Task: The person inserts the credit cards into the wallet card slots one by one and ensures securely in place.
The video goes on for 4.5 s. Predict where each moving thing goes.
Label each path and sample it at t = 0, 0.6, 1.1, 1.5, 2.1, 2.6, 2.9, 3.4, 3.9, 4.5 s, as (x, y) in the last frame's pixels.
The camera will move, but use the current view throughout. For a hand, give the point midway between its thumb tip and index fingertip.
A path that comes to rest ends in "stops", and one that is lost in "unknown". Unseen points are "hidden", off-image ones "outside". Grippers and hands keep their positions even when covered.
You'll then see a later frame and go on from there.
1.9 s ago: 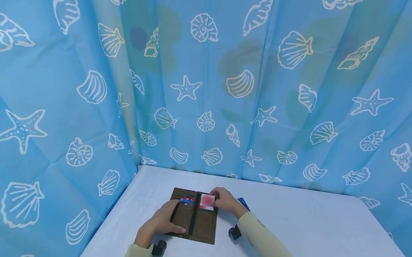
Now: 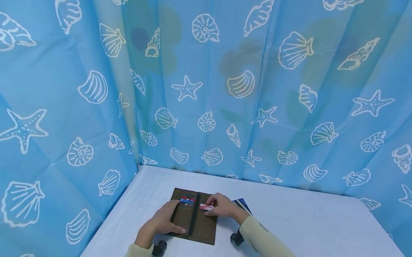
gold credit card with black stripe: (237, 203) (237, 203) (237, 203) (237, 203) (237, 203) (242, 212) (242, 212) (238, 212) (237, 213) (235, 213)
right hand: (209, 206) (211, 204) (220, 204) (232, 202) (243, 202) (243, 203) (241, 203) (237, 205) stops

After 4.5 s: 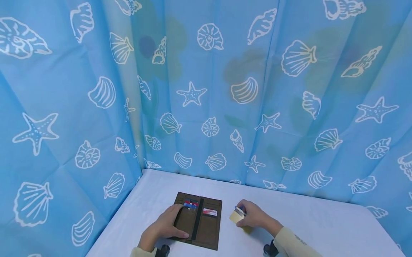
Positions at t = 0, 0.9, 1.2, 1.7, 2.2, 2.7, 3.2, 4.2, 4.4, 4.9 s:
gold credit card with black stripe: (239, 216) (237, 205) (233, 201) (225, 196) (219, 198) (213, 198) (212, 199) (211, 204) stops
right hand: (238, 212) (237, 194) (234, 190) (228, 186) (222, 187) (217, 190) (216, 192) (215, 200) stops

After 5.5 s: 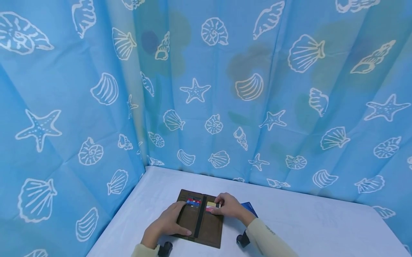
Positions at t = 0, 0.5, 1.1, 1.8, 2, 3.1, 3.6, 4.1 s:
blue credit card: (249, 208) (249, 208) (249, 208) (249, 208) (249, 208) (249, 208) (267, 216) (268, 217)
right hand: (215, 204) (216, 207) (216, 207) (224, 204) (228, 201) (248, 201) (246, 204) (247, 205)

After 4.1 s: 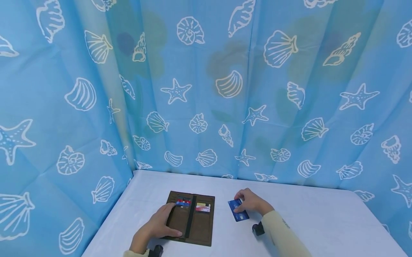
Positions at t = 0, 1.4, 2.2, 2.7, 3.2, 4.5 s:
blue credit card: (238, 210) (231, 202) (216, 188) (203, 190) (200, 190) (199, 194)
right hand: (237, 201) (237, 188) (228, 179) (217, 181) (211, 183) (212, 189)

